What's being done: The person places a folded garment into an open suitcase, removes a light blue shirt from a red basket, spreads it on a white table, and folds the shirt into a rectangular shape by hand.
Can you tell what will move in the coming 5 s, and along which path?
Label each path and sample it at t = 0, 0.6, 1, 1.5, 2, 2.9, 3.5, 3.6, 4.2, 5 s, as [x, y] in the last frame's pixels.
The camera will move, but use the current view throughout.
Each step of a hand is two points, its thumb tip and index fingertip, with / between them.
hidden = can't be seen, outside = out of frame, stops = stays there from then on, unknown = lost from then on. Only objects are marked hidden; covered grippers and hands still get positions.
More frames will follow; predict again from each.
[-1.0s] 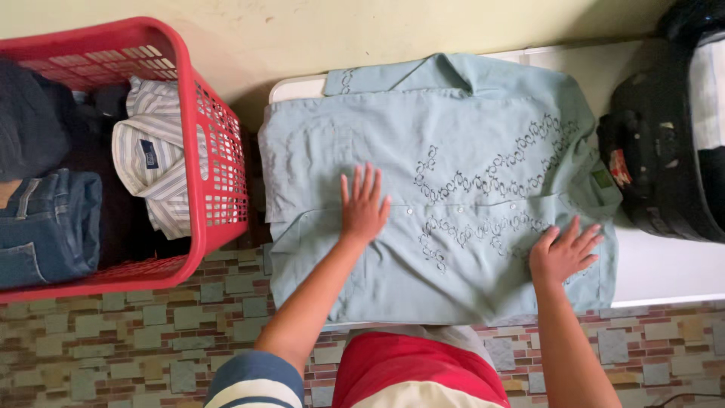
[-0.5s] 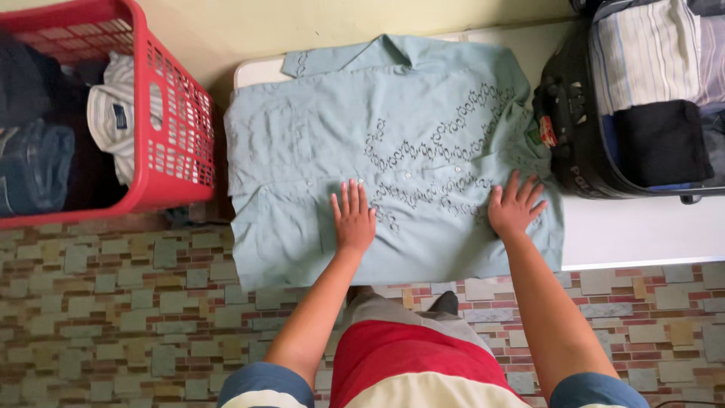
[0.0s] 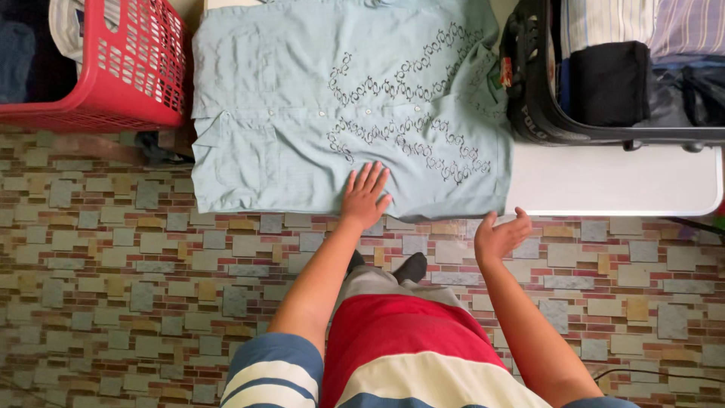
light blue embroidered shirt: [353, 100] [357, 85] [352, 79] [351, 96] [340, 95] [325, 113] [317, 113] [317, 115] [351, 114] [353, 115]
left hand: [389, 196]/[386, 168] [436, 226]/[420, 220] [463, 225]/[450, 215] [354, 231]/[357, 229] [382, 86]/[391, 64] [386, 210]/[381, 202] [365, 208]/[358, 212] [366, 205]/[359, 209] [378, 189]/[375, 197] [316, 153]/[296, 130]
right hand: [494, 215]/[519, 210] [476, 209]/[475, 210] [487, 197]/[478, 195] [482, 192]/[472, 191] [488, 179]/[486, 197] [439, 175]/[452, 177] [437, 200]/[450, 202] [433, 198]/[447, 192] [429, 145]/[446, 118] [435, 78]/[449, 57]

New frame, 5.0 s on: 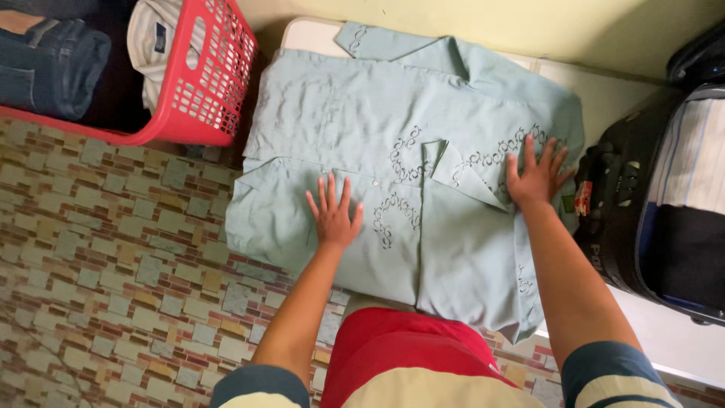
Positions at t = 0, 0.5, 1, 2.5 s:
light blue embroidered shirt: [408, 176] [413, 172] [423, 173] [422, 166]
left hand: [359, 207]/[344, 180] [364, 183]/[346, 157] [408, 252]/[419, 222] [489, 157]/[495, 153]
right hand: [508, 159]/[529, 137] [513, 147]/[533, 129] [520, 181]/[525, 180] [495, 261]/[527, 250]

